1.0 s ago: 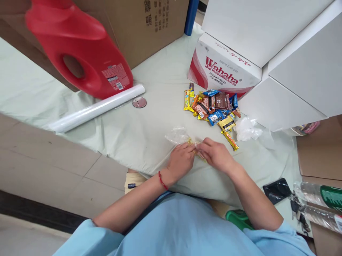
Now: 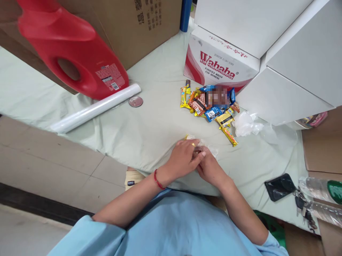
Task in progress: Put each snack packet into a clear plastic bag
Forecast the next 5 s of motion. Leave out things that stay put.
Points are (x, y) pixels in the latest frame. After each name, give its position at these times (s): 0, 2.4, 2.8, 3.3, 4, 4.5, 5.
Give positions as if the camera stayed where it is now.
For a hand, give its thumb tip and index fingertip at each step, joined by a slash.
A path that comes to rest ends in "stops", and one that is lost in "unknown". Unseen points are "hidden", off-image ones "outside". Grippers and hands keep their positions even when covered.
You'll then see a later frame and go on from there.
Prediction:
clear plastic bag: (202, 146) (266, 131) stops
clear plastic bag: hidden hidden (251, 127) (258, 139) (204, 160) (195, 153) (204, 141)
left hand: (202, 153)/(201, 144) (169, 152)/(172, 149) (168, 152)/(172, 150) (168, 153)/(172, 151) (195, 150)/(195, 151) (189, 140)/(186, 147) (188, 148)/(183, 151)
right hand: (195, 160)/(186, 156) (271, 120)/(274, 120) (258, 127)/(255, 126) (258, 141)/(259, 143) (215, 159)/(211, 155) (214, 154)/(210, 155) (208, 157)/(204, 157)

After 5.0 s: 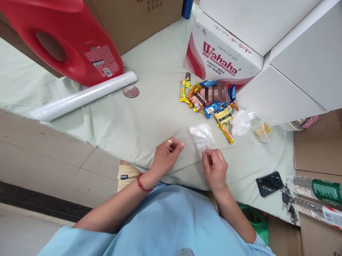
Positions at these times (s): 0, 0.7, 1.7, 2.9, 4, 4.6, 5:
clear plastic bag: (203, 138) (194, 148) (196, 149) (196, 147) (189, 140) (188, 150) (188, 150)
left hand: (186, 144)/(181, 147) (192, 152)/(194, 154) (170, 139)/(174, 137) (186, 136)/(187, 145) (176, 135)/(178, 124) (175, 151)/(179, 137) (174, 150)/(179, 138)
right hand: (205, 155)/(202, 154) (197, 155)/(197, 152) (213, 161)/(212, 163) (206, 147)/(208, 141) (211, 155)/(210, 160) (207, 117)/(210, 105) (228, 109)/(227, 106)

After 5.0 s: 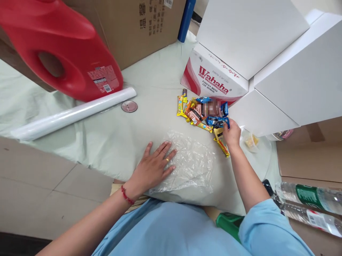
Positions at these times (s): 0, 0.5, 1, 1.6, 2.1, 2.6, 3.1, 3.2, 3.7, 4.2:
pink snack packet: hidden hidden hidden hidden hidden (207, 114) (193, 164) (189, 161) (187, 163) (187, 163)
right hand: (222, 123)/(220, 120) (214, 114)/(211, 111) (206, 121)/(202, 117) (207, 116)/(205, 115) (200, 121)/(201, 111) (207, 114)/(209, 114) (194, 159)/(190, 159) (187, 162)/(184, 155) (214, 111)/(222, 105) (204, 130)/(199, 124)

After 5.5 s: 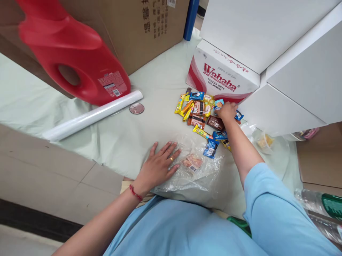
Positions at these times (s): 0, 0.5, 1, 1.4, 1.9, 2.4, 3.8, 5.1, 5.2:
clear plastic bag: (191, 167) (191, 167) (191, 167) (191, 167) (191, 167) (191, 167) (191, 167) (185, 161) (187, 162)
light blue biscuit packet: (219, 108) (210, 143) (199, 166) (197, 168) (197, 166) (188, 165) (189, 162) stops
right hand: (216, 110)/(224, 105) (216, 141)/(219, 139) (199, 163)/(200, 163) (200, 163)/(203, 165) (201, 162)/(204, 161) (194, 174)/(191, 172) (188, 170)/(187, 152) (207, 195)/(203, 193) (211, 191)/(207, 190)

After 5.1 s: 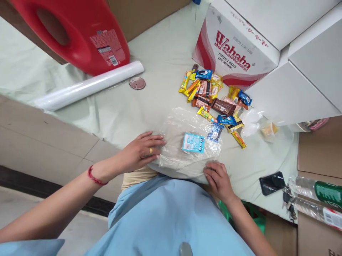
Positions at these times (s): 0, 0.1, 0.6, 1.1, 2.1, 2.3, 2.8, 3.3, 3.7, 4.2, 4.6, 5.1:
clear plastic bag: (188, 142) (190, 144) (190, 135) (204, 142) (189, 135) (187, 135) (184, 136) (192, 137) (191, 137) (191, 141) (191, 142) (190, 144)
left hand: (156, 153)/(161, 156) (161, 148)/(163, 152) (143, 105)/(140, 97) (192, 153)/(201, 146) (175, 119)/(174, 125) (172, 118)/(169, 124) (156, 112)/(153, 117) (186, 154)/(190, 151) (188, 144)/(193, 138) (182, 141)/(185, 141) (177, 125)/(175, 118) (173, 138)/(171, 129)
right hand: (208, 175)/(204, 172) (212, 171)/(209, 171) (224, 136)/(221, 133) (198, 126)/(198, 115) (202, 128)/(196, 125) (201, 128)/(197, 124) (199, 128)/(195, 126) (194, 122)/(201, 132) (192, 128)/(187, 127) (196, 146)/(186, 139) (196, 149)/(184, 144) (194, 155)/(188, 144)

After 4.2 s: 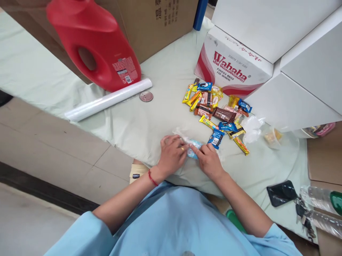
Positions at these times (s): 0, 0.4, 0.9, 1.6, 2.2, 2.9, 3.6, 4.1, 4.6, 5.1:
clear plastic bag: (193, 146) (192, 148) (192, 149) (202, 153) (197, 150) (184, 147) (250, 142) (275, 142) (274, 141) (284, 142)
pink snack packet: hidden hidden hidden hidden hidden hidden (250, 143) (275, 142) (274, 142) (284, 143)
light blue biscuit packet: (194, 150) (195, 150) (194, 150) (195, 150) (193, 150) (185, 147) (251, 141) (278, 144) (277, 142) (286, 141)
left hand: (185, 148)/(188, 147) (180, 132)/(179, 126) (177, 144)/(175, 137) (203, 166)/(205, 156) (196, 166)/(202, 157) (170, 154)/(174, 154) (172, 150)/(177, 151) stops
right hand: (198, 153)/(188, 145) (198, 155)/(187, 151) (197, 161)/(191, 150) (219, 156)/(213, 152) (208, 149)/(207, 150) (180, 151)/(186, 148) (263, 146)/(261, 139) (284, 130)/(284, 132) (285, 134)/(286, 136) (254, 137)/(254, 142)

